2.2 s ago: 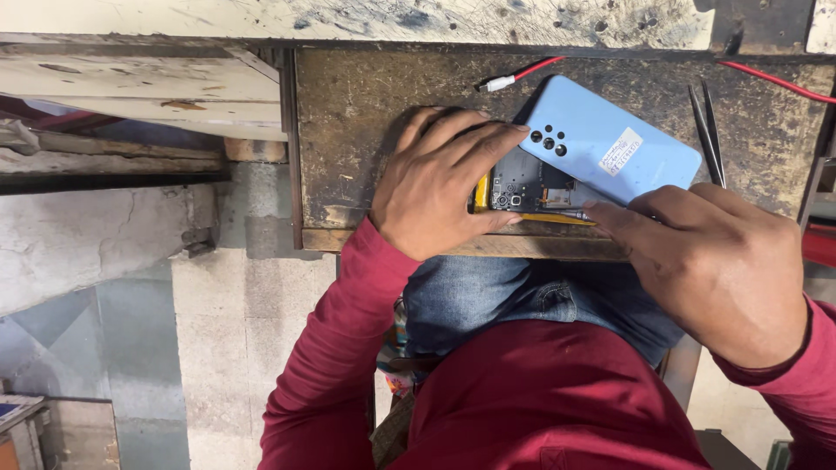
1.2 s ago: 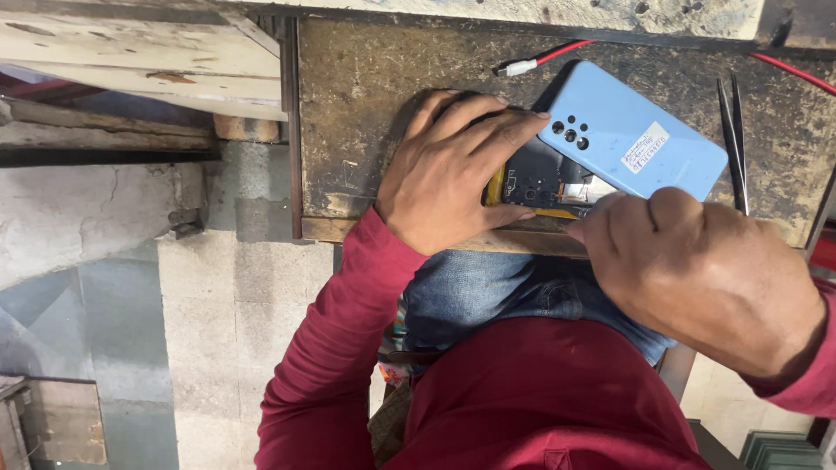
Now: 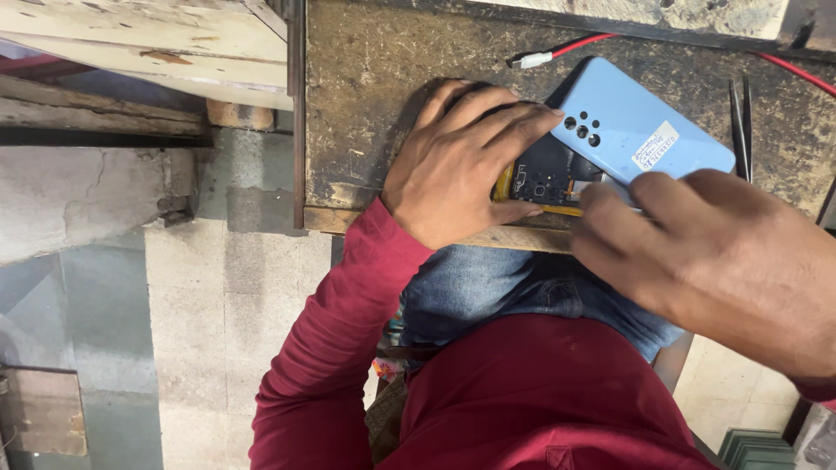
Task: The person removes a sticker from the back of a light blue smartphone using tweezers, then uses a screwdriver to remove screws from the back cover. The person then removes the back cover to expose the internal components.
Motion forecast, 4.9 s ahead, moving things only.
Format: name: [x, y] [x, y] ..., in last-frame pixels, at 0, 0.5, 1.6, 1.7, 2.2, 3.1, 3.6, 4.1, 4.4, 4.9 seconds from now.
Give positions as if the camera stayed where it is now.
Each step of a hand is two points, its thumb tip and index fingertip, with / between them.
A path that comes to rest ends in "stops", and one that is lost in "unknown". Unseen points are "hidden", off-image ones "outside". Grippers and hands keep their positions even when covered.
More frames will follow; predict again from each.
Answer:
silver precision screwdriver: hidden [597, 207] [621, 175] [620, 176] [619, 176] hidden hidden hidden hidden [625, 165]
left hand: [534, 211]/[555, 111] [537, 224]/[564, 126] [506, 154]/[534, 142] [505, 153]/[534, 142] [506, 157]/[535, 140] [493, 156]/[524, 143] [495, 158]/[520, 144] [502, 159]/[521, 146] [511, 166]/[523, 154] [514, 175]/[524, 159]
right hand: [644, 246]/[607, 208] [656, 245]/[610, 208] [643, 195]/[640, 167] [640, 196]/[641, 169] [639, 192]/[641, 168] [619, 205]/[633, 202] [599, 202]/[615, 194] [606, 197]/[608, 179] [612, 193]/[604, 169] [647, 199]/[606, 167]

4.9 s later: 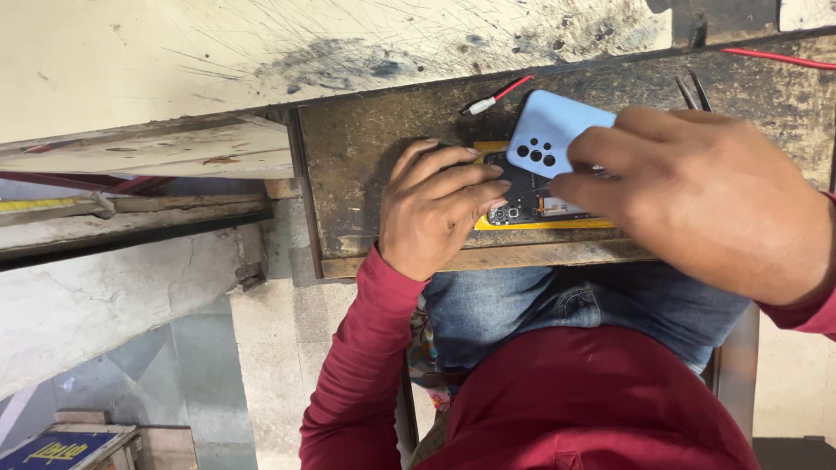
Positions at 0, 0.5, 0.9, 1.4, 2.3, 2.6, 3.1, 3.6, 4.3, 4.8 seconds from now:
silver precision screwdriver: [588, 175] [577, 190] [585, 190] [601, 185] [636, 175] [646, 178] [642, 179] [636, 178] [594, 188] [562, 175]
left hand: [497, 201]/[501, 186] [493, 202]/[504, 187] [500, 204]/[506, 185] [479, 181]/[485, 162] [426, 171]/[428, 140] [518, 204]/[516, 192] [518, 195]/[522, 184] [473, 175]/[461, 172] [464, 186]/[486, 152] [449, 194]/[488, 153]
right hand: [617, 202]/[570, 180] [606, 201]/[594, 178] [603, 198]/[599, 179] [607, 193]/[612, 173] [645, 188]/[653, 174] [647, 187]/[656, 174] [640, 181]/[653, 174] [639, 184]/[651, 175] [580, 213]/[549, 189] [565, 216]/[554, 198]

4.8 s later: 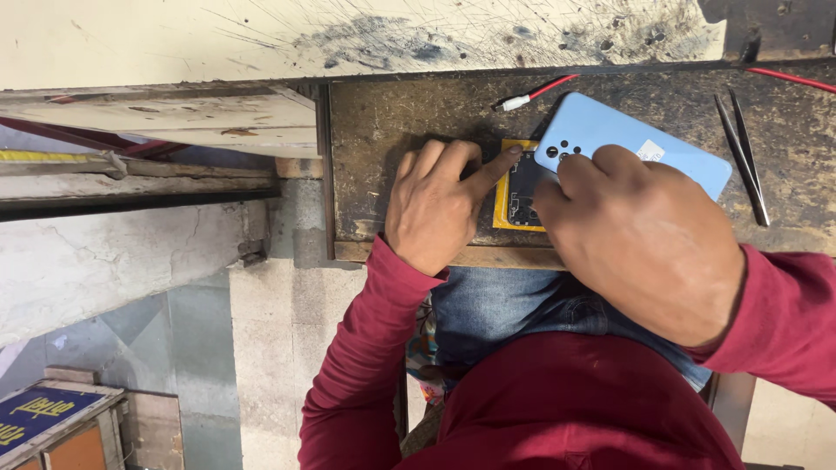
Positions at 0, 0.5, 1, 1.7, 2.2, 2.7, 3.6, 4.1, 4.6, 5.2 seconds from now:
silver precision screwdriver: [587, 181] [558, 166] [530, 152] [529, 153] [528, 154] [535, 159] [590, 213] [587, 210] hidden hidden
left hand: [468, 189]/[513, 151] [474, 185]/[517, 148] [477, 190]/[518, 150] [486, 191]/[514, 156] [490, 191]/[501, 171] [503, 211]/[509, 187] [508, 199]/[514, 186] [496, 187]/[488, 179] [454, 166]/[445, 163] [443, 158]/[441, 149]
right hand: [585, 222]/[577, 203] [565, 221]/[561, 208] [575, 212]/[566, 198] [555, 218]/[559, 203] [551, 213]/[553, 196] [560, 217]/[550, 205] [619, 228]/[611, 205] [619, 229]/[607, 204] [596, 233]/[605, 225] [596, 229]/[600, 215]

